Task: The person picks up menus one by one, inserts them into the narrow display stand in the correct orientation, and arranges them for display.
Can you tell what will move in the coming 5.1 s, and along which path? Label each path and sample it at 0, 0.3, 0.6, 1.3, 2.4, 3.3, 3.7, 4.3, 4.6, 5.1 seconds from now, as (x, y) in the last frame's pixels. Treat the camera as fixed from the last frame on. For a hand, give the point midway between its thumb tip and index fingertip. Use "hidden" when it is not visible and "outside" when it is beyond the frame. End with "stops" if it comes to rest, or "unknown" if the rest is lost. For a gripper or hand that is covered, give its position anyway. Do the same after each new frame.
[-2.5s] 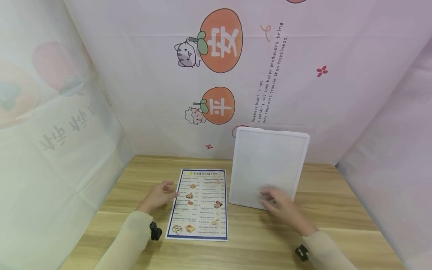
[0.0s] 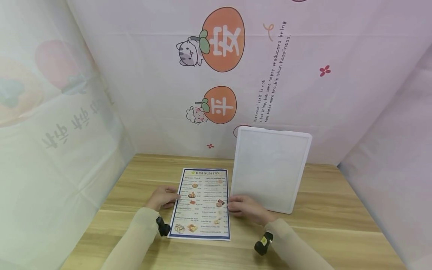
blue-bordered dim sum menu sheet: (203, 202) (202, 202) (200, 200) (198, 197) (202, 185) (225, 166) (237, 158) (253, 144) (262, 138) (273, 127)
left hand: (183, 194) (183, 194) (182, 195) (178, 190) (182, 188) (200, 168) (211, 160) (225, 146) (232, 141) (242, 129)
right hand: (232, 202) (232, 202) (232, 202) (230, 202) (233, 185) (257, 171) (271, 166) (289, 153) (296, 147) (309, 137)

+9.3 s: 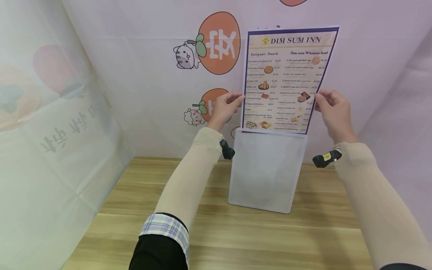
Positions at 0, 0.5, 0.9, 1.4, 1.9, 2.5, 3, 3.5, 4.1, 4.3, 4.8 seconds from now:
blue-bordered dim sum menu sheet: (281, 89) (280, 89) (281, 89) (280, 93) (280, 94) (280, 95) (280, 96) (281, 96) (280, 101) stops
right hand: (320, 93) (320, 94) (320, 94) (320, 96) (320, 96) (320, 96) (321, 97) (321, 97) (319, 101) stops

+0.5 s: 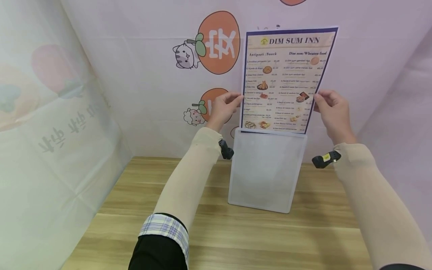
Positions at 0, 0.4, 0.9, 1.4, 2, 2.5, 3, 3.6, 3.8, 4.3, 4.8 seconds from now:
blue-bordered dim sum menu sheet: (279, 89) (280, 89) (279, 93) (279, 94) (279, 95) (279, 96) (280, 96) (279, 101) stops

